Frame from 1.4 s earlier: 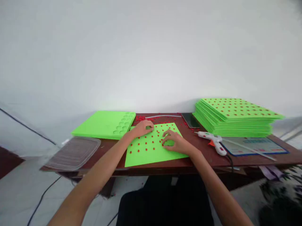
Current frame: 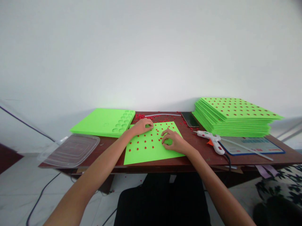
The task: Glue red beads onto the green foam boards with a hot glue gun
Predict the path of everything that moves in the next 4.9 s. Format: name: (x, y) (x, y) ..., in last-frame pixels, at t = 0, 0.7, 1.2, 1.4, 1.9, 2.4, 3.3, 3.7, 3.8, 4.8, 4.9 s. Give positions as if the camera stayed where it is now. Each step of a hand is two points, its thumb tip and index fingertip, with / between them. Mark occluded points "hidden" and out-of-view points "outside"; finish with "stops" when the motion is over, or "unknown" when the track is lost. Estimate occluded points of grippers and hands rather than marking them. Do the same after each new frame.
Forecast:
green foam board with rows of red beads: (155, 143) (155, 143) (155, 143) (155, 143) (155, 143) (155, 143) (156, 138) (154, 137) (154, 138) (159, 137) (159, 137)
white hot glue gun: (212, 138) (212, 138) (212, 138) (212, 138) (212, 138) (212, 138) (212, 138) (208, 137) (207, 137) (196, 134) (179, 134)
red bead: (162, 144) (159, 145) (159, 146) (159, 146) (159, 146) (159, 147) (155, 143) stops
left hand: (153, 127)/(153, 128) (153, 128)/(153, 128) (153, 127)/(153, 128) (153, 127)/(153, 128) (153, 127)/(153, 128) (153, 127)/(153, 128) (151, 129)/(154, 127) (151, 129)/(155, 126) (151, 129)/(155, 126) (129, 151)/(134, 150) (128, 158)/(135, 154)
right hand: (165, 145)/(163, 144) (163, 147)/(161, 145) (163, 144)/(161, 145) (163, 145)/(160, 147) (163, 145)/(161, 147) (163, 146)/(161, 148) (172, 135)/(169, 134) (170, 143)/(167, 143) (172, 146)/(173, 150) (190, 143)/(196, 145) (174, 141)/(179, 144)

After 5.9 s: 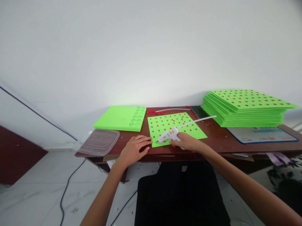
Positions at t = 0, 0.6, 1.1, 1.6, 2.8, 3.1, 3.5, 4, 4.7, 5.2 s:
white hot glue gun: (171, 136) (171, 135) (179, 134) (179, 135) (187, 134) (186, 134) (186, 134) (186, 134) (194, 134) (194, 133)
right hand: (170, 142)/(176, 144) (169, 142)/(176, 144) (178, 141)/(185, 143) (177, 141)/(184, 144) (185, 142)/(193, 144) (184, 142)/(192, 144) (185, 141)/(191, 145) (185, 141)/(191, 142) (192, 141)/(198, 142) (191, 141)/(197, 143)

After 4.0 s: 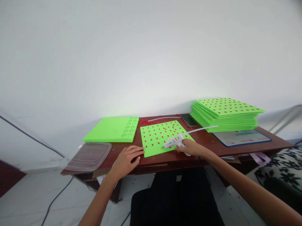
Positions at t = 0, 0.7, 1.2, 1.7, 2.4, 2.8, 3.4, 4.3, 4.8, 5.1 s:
white hot glue gun: (176, 141) (183, 141) (183, 140) (183, 140) (182, 139) (191, 138) (207, 134) stops
small bunch of red beads: hidden hidden hidden hidden hidden hidden hidden (157, 123) (158, 120) (158, 134)
left hand: (139, 157)/(146, 152) (139, 157)/(145, 152) (140, 156)/(145, 152) (139, 156)/(145, 152) (139, 156)/(145, 152) (139, 156)/(145, 152) (139, 155)/(144, 153) (149, 133)/(152, 133) stops
right hand: (175, 148)/(182, 149) (182, 148)/(188, 149) (182, 148)/(188, 150) (182, 149)/(187, 150) (180, 147)/(186, 147) (188, 145)/(195, 147) (204, 135)/(213, 141) (155, 123)/(157, 122) (158, 121)/(156, 121) (159, 134)/(158, 135)

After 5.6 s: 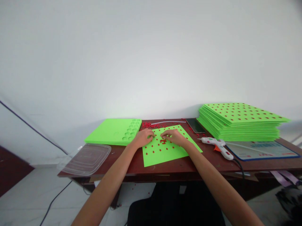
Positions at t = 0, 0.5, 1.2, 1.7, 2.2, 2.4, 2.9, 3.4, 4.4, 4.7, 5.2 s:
red bead: hidden hidden (160, 143) (163, 136) (148, 159) stops
right hand: (164, 138)/(161, 137) (162, 141)/(162, 141) (163, 142)/(162, 141) (163, 138)/(163, 137) (148, 161)/(148, 160) (148, 162)/(149, 162) (150, 161)/(149, 163) (151, 162)/(151, 164) (167, 140)/(165, 140) (168, 139)/(166, 140) (169, 137)/(166, 138)

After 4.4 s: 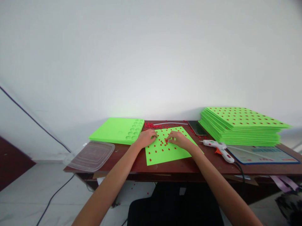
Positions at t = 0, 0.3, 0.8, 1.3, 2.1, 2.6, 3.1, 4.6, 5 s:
red bead: hidden hidden (168, 136) (170, 138) (158, 156) stops
right hand: (169, 140)/(168, 140) (171, 139)/(169, 140) (172, 138)/(169, 139) (171, 139)/(170, 138) (159, 157)/(158, 156) (161, 156)/(158, 156) (161, 158)/(159, 160) (171, 140)/(170, 141) (172, 141)/(170, 140)

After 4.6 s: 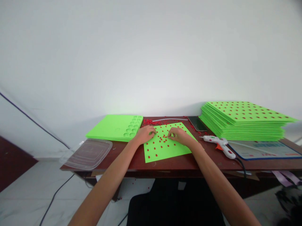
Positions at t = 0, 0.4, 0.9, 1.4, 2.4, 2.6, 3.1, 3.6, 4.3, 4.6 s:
red bead: hidden hidden (167, 137) (168, 134) (164, 153) stops
right hand: (170, 137)/(169, 138) (171, 137)/(169, 136) (170, 138)/(168, 137) (169, 137)/(167, 136) (168, 153)/(164, 154) (167, 154)/(164, 156) (167, 155)/(166, 157) (167, 155)/(166, 157) (167, 155)/(166, 158) (170, 141)/(168, 143)

